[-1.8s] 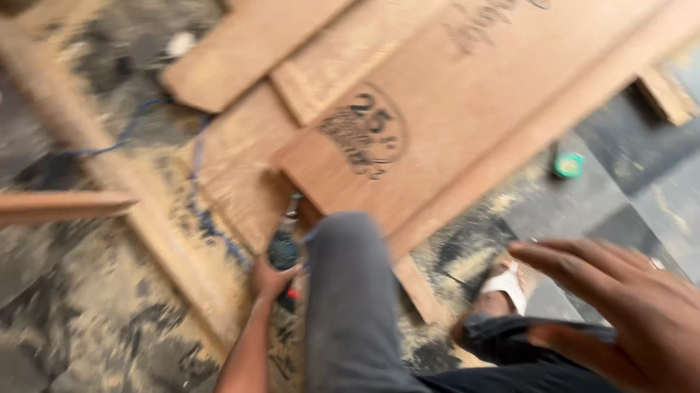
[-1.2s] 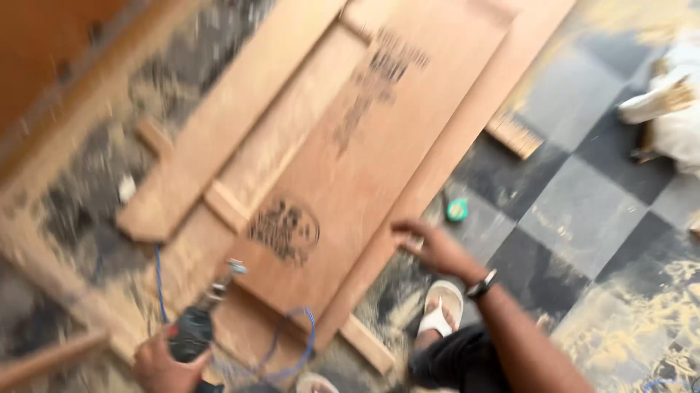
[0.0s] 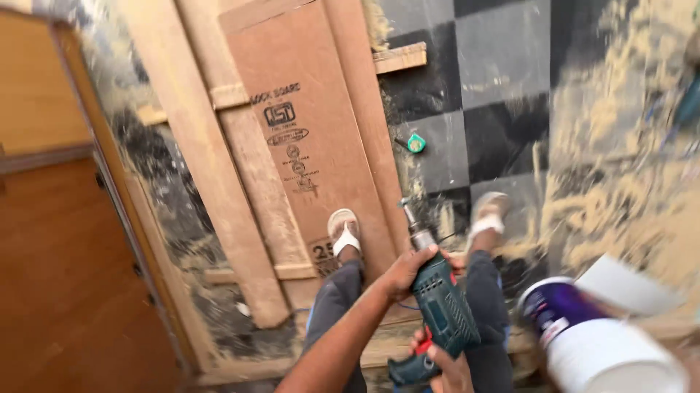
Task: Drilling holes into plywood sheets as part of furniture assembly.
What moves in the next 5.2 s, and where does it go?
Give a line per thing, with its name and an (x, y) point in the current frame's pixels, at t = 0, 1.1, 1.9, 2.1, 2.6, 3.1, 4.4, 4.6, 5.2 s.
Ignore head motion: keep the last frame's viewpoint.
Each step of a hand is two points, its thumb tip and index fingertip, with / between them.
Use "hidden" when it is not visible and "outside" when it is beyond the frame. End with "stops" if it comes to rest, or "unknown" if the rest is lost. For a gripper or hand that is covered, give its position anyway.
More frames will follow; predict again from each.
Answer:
teal corded electric drill: (442, 306) (376, 363) (395, 343) (370, 356) (376, 376) outside (373, 340) (367, 316) (365, 282)
left hand: (426, 237)/(442, 249) (407, 312)/(398, 316) (410, 269)/(415, 286) (402, 292)/(395, 306) (415, 321)/(407, 326) (396, 366)/(383, 372) (399, 292)/(387, 300) (393, 282)/(384, 285) (387, 263)/(376, 264)
right hand: (434, 348)/(429, 320) (347, 392)/(374, 378) outside outside outside/(347, 391) outside (364, 378)/(386, 363) (355, 345)/(383, 335) (352, 303)/(377, 298)

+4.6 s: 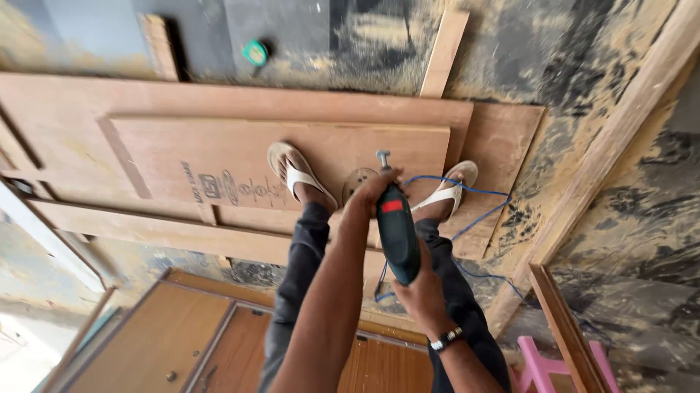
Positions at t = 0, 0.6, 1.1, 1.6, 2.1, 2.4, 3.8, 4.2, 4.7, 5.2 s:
teal corded electric drill: (397, 231) (380, 200) (381, 195) (380, 193) (382, 192) (379, 190) (380, 186) (382, 182) (377, 180) (378, 169)
left hand: (399, 166)/(399, 179) (392, 154)/(390, 166) (389, 149)/(392, 159) (387, 147)/(389, 157) (388, 148)/(391, 157) (391, 166)/(376, 170) (380, 234)/(377, 232) (399, 236)/(389, 235) (365, 205)/(369, 206) (392, 181)/(366, 152)
right hand: (397, 276)/(419, 234) (374, 237)/(397, 201) (372, 229)/(396, 194) (372, 227)/(396, 192) (374, 226)/(397, 191) (373, 220)/(396, 186) (361, 209)/(384, 187) (363, 208)/(389, 184) (364, 211)/(390, 188) (365, 209)/(396, 192)

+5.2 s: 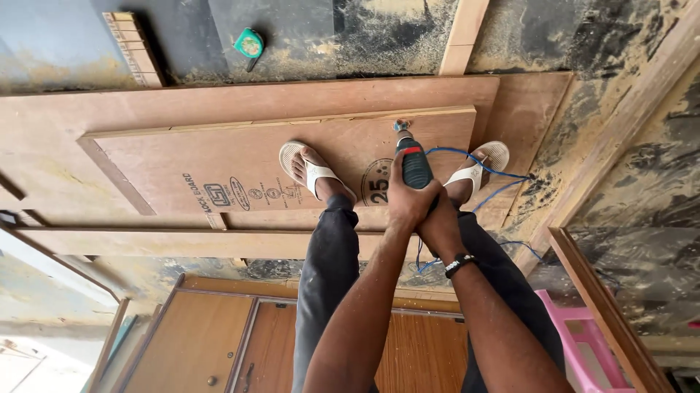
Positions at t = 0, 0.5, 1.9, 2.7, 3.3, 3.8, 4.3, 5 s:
teal corded electric drill: (415, 169) (418, 176) (420, 179) (419, 180) (421, 182) (424, 180) stops
left hand: (435, 183)/(399, 152) (407, 164)/(410, 159) (421, 244)/(442, 245) (421, 233)/(439, 231) (401, 138)/(426, 153) (407, 147)/(413, 156) (426, 252)/(434, 252) (418, 238)/(434, 262)

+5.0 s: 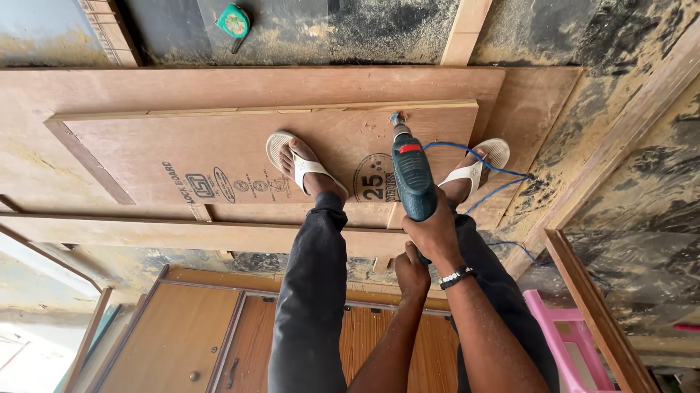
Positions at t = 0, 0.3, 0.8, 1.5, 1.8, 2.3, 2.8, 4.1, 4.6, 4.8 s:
teal corded electric drill: (413, 176) (416, 177) (396, 208) (398, 204) (404, 194) (406, 185) (415, 188) (411, 196) (419, 178) (408, 185)
left hand: (409, 241)/(425, 266) (401, 145)/(420, 159) (393, 141)/(397, 158) (400, 143)/(401, 158) (405, 137)/(408, 152) (404, 130)/(409, 145) (413, 146)/(416, 142) (415, 153)/(415, 151) (411, 132)/(413, 140) (408, 135)/(412, 148)
right hand: (407, 217)/(426, 184) (408, 216)/(430, 183) (401, 254)/(425, 206) (395, 250)/(419, 204) (401, 237)/(425, 194) (405, 232)/(428, 185) (398, 226)/(411, 206) (391, 234)/(398, 219) (410, 215)/(426, 181) (405, 227)/(428, 184)

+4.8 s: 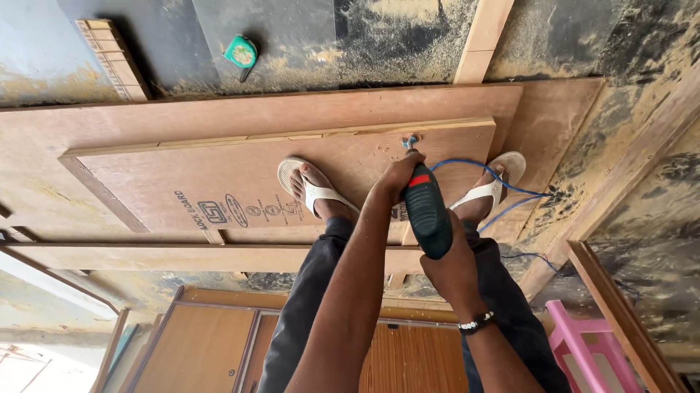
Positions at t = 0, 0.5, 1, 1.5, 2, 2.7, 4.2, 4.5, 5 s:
left hand: (423, 154)/(427, 166) (431, 162)/(414, 170) (438, 174)/(405, 169) (434, 169)/(429, 177) (435, 172)/(439, 183) (437, 164)/(442, 175) stops
right hand: (427, 256)/(449, 210) (421, 249)/(444, 210) (417, 254)/(436, 228) (433, 252)/(454, 204) (444, 252)/(460, 197) (447, 247)/(459, 196) (442, 256)/(461, 199) stops

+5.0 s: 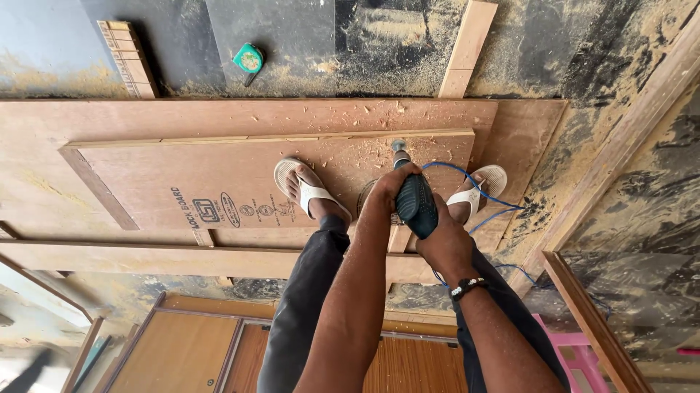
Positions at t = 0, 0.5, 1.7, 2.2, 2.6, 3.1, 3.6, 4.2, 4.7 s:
teal corded electric drill: (415, 200) (420, 203) (419, 202) (411, 200) (423, 197) (412, 200) (421, 199) (476, 208) (473, 206)
left hand: (420, 169)/(422, 179) (425, 171)/(423, 180) (421, 169)/(424, 179) (413, 169)/(419, 178) (426, 163)/(423, 174) (416, 166)/(422, 174) (427, 168)/(423, 179) (394, 150)/(363, 128) (406, 190)/(397, 173)
right hand: (423, 242)/(438, 191) (423, 239)/(443, 194) (428, 239)/(439, 189) (422, 235)/(434, 187) (427, 234)/(443, 187) (423, 237)/(436, 187) (425, 240)/(441, 196) (461, 260)/(473, 230) (460, 260)/(471, 231)

